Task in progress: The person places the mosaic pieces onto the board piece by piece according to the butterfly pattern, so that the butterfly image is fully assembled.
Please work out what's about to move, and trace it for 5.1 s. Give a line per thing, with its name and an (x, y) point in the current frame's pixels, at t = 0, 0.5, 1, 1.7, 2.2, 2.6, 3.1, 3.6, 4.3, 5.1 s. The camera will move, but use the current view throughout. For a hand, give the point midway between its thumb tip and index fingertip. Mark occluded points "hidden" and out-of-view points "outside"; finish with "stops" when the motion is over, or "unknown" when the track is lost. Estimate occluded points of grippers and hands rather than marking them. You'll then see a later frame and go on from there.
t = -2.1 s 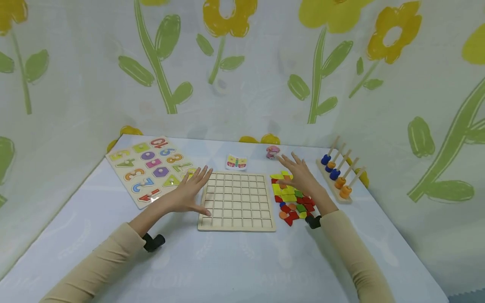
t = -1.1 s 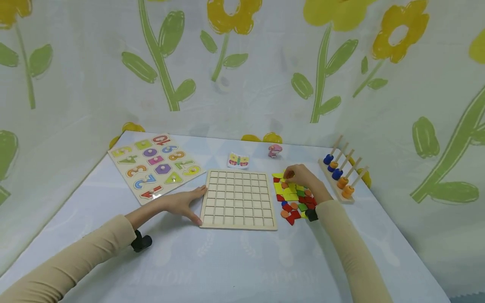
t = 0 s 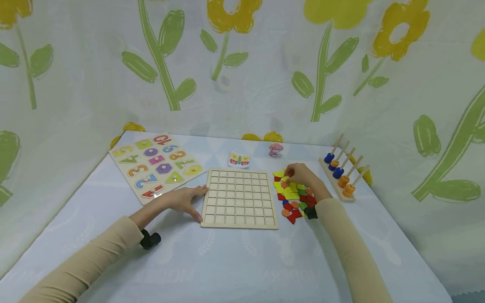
yellow square mosaic piece: (286, 178) (272, 175) (238, 181) (216, 179) stops
right hand: (284, 180) (271, 173) (237, 179) (215, 177) (213, 178) (215, 179) (233, 179) (258, 184) (276, 185) (275, 185)

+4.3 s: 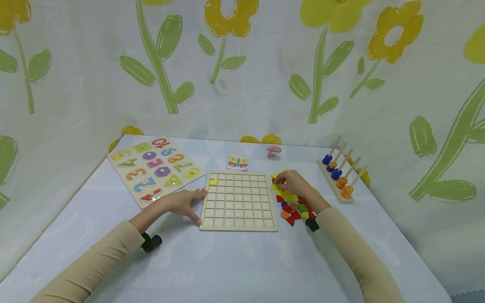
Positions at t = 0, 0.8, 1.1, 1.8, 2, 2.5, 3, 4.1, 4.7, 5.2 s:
yellow mosaic piece: (276, 187) (275, 186) (275, 185) (248, 178) (237, 179) (221, 181) stops
right hand: (274, 187) (274, 187) (273, 186) (246, 175) (235, 177) (220, 178) (220, 180) (236, 178) (263, 182) (282, 192)

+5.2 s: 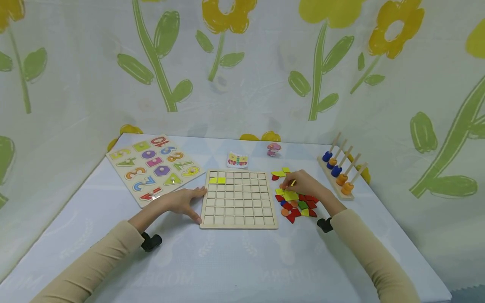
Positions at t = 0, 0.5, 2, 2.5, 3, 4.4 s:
yellow tapered mosaic piece: (286, 190) (287, 189) (257, 181) (237, 178) (229, 180) (229, 181)
right hand: (282, 190) (286, 192) (254, 181) (234, 179) (226, 179) (237, 177)

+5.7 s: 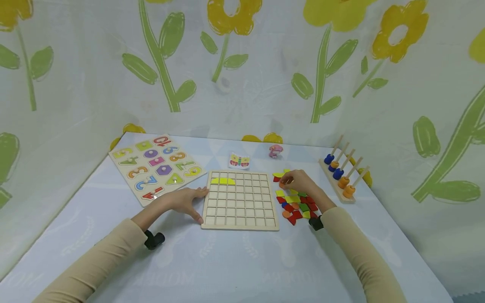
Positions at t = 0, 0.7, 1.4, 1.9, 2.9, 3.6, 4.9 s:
orange round mosaic piece: (282, 185) (279, 183) (255, 182) (243, 181) stops
right hand: (280, 186) (277, 183) (254, 182) (241, 180) (240, 181) (268, 181) (305, 216)

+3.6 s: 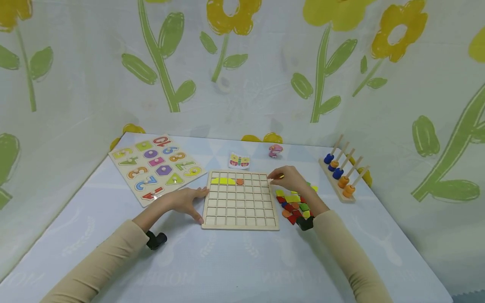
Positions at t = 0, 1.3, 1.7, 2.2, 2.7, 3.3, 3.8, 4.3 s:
yellow tapered mosaic piece: (306, 214) (306, 214) (305, 214) (302, 209) (279, 193) (255, 183) (249, 181) (248, 183)
right hand: (268, 181) (305, 215) (304, 216) (302, 210) (278, 193) (253, 182) (248, 181) (248, 182)

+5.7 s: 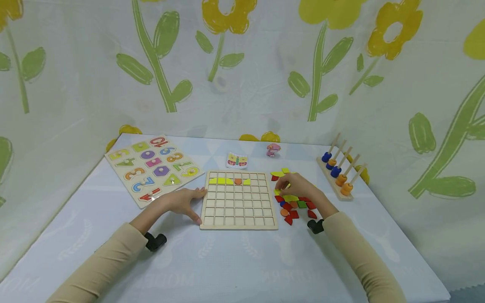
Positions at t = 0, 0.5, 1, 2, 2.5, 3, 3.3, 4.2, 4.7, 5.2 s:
yellow mosaic piece: (278, 192) (278, 191) (268, 185) (254, 181) stops
yellow square mosaic piece: (312, 188) (312, 188) (312, 188) (312, 188) (312, 188) hidden hidden (312, 187) (310, 183) (285, 180)
right hand: (276, 193) (277, 193) (267, 183) (253, 180) (255, 182) (270, 178) (281, 178) (311, 187) (308, 183) (281, 183)

